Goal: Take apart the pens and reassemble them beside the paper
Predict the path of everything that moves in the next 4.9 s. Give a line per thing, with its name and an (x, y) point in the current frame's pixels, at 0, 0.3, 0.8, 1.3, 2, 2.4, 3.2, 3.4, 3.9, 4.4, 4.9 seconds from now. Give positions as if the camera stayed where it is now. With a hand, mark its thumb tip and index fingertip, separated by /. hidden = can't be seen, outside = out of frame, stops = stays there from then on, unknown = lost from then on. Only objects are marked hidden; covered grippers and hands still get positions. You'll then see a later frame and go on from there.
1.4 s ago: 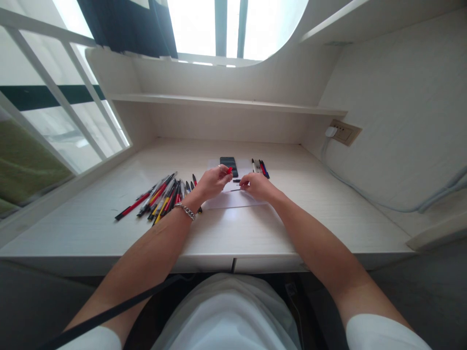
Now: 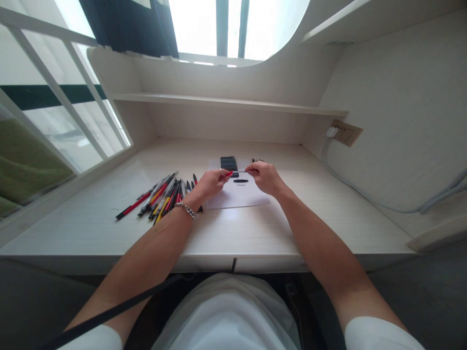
small pen spring: (241, 186) (241, 186) (241, 186) (241, 186) (241, 186) (248, 169) (246, 169) (245, 171) (244, 171) hidden hidden
black pen grip section: (241, 181) (241, 181) (241, 181) (241, 181) (241, 181) (241, 181) (241, 181) (241, 181) (241, 181) (240, 181) (251, 170)
left hand: (229, 178)/(232, 178) (232, 184)/(234, 182) (235, 186)/(236, 186) (237, 184)/(236, 184) (232, 179)/(232, 180) (231, 180)/(231, 180) stops
right hand: (251, 171)/(244, 173) (245, 176)/(240, 179) (238, 180)/(236, 179) (240, 172)/(241, 169) (241, 186)/(241, 188) (250, 171)/(247, 171) (251, 169)/(246, 170) (250, 170)/(245, 172) (245, 177)/(242, 170) (244, 181)/(243, 182) (256, 170)/(250, 170)

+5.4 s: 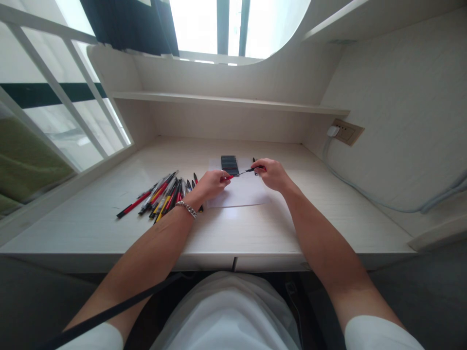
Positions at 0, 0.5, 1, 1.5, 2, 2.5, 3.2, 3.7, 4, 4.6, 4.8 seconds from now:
black pen grip section: (251, 169) (251, 169) (251, 170) (243, 175) (242, 177) (240, 180) stops
right hand: (256, 169)/(250, 168) (256, 169)/(251, 168) (256, 170)/(250, 169) (249, 174)/(243, 174) (245, 176)/(239, 176) (241, 174)/(239, 179) (242, 178)/(239, 177) (242, 178)/(239, 178) (240, 180)/(238, 180) (241, 180)/(238, 180) (239, 180)/(239, 184)

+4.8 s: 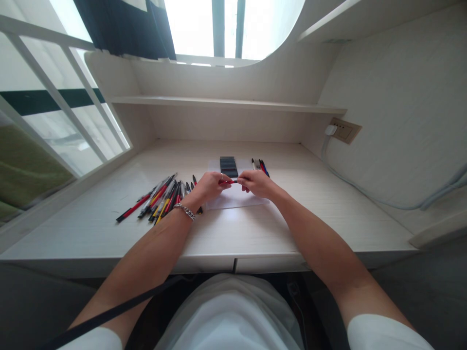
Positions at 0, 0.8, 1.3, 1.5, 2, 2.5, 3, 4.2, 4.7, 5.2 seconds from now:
red pen barrel: (228, 181) (228, 181) (228, 182) (232, 184) (263, 163) (271, 157) (254, 168) (240, 176) (239, 175) (244, 173)
black pen grip section: (236, 181) (236, 182) (246, 181) (250, 181) (261, 180) (261, 181) (242, 182) (228, 181) stops
left hand: (232, 186)/(233, 184) (231, 185)/(233, 183) (235, 189)/(234, 182) (235, 186)/(235, 180) (231, 173)/(230, 170) (230, 176)/(230, 176) (219, 179)/(224, 176) (217, 188)/(220, 185) (218, 188)/(221, 185) (222, 185)/(223, 179)
right hand: (238, 181)/(238, 186) (238, 180)/(240, 188) (235, 189)/(230, 178) (234, 187)/(231, 176) (255, 150)/(250, 166) (272, 141)/(254, 161) (254, 154)/(246, 173) (229, 180)/(228, 182) (228, 179)/(227, 180) (230, 174)/(229, 177)

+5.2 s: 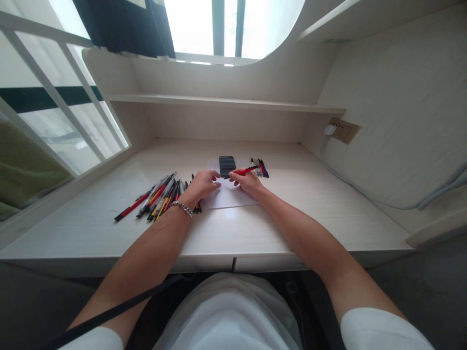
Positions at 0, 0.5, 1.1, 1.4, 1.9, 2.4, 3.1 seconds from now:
red pen barrel: (243, 172) (237, 168) (232, 177) (233, 177) (275, 150) (270, 169) (267, 169)
black pen grip section: (228, 177) (224, 173) (221, 176) (219, 174) (267, 140) (265, 163) (263, 162)
left hand: (221, 185)/(222, 178) (227, 176)/(227, 177) (222, 177)/(224, 176) (221, 175)/(223, 173) (225, 176)/(226, 173) (227, 181)/(228, 180) (229, 184)/(229, 182)
right hand: (228, 174)/(228, 176) (245, 157)/(244, 168) (237, 170)/(239, 182) (242, 179)/(241, 182) (279, 157)/(279, 158) (272, 171)/(274, 172) (265, 177)/(267, 176)

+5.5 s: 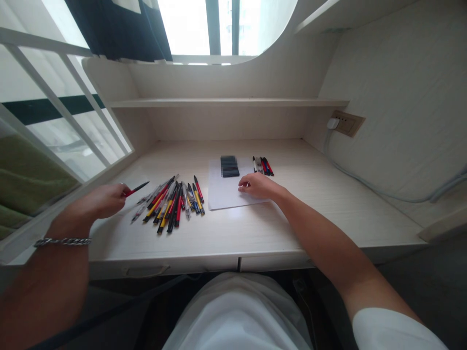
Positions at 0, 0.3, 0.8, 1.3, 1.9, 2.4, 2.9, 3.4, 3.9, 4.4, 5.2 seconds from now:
red pen barrel: hidden (194, 177) (233, 182) (230, 183) stops
black pen grip section: hidden (209, 171) (243, 181) (240, 182) (239, 180) stops
right hand: (240, 189)/(240, 189) (242, 174)/(240, 179) (243, 179)/(248, 187) (240, 181)/(242, 186) (240, 177)/(243, 186) (241, 184)/(241, 180) (241, 181)/(242, 183) (239, 178)/(243, 186) (238, 180)/(239, 184) (240, 184)/(239, 181) (239, 182)/(239, 179)

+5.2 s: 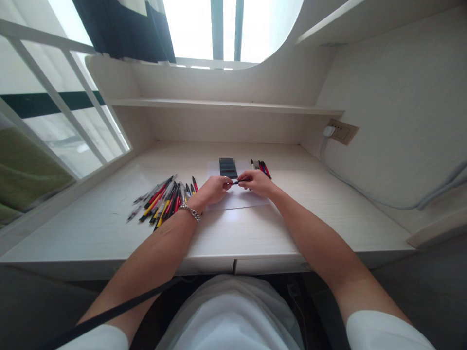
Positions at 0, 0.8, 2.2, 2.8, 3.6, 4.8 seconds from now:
black pen grip section: (239, 181) (240, 181) (248, 178) (239, 186) stops
right hand: (238, 184)/(238, 182) (242, 182)/(241, 181) (249, 179)/(247, 178) (241, 186)/(238, 185) (243, 183)/(240, 184) (247, 179)/(242, 180)

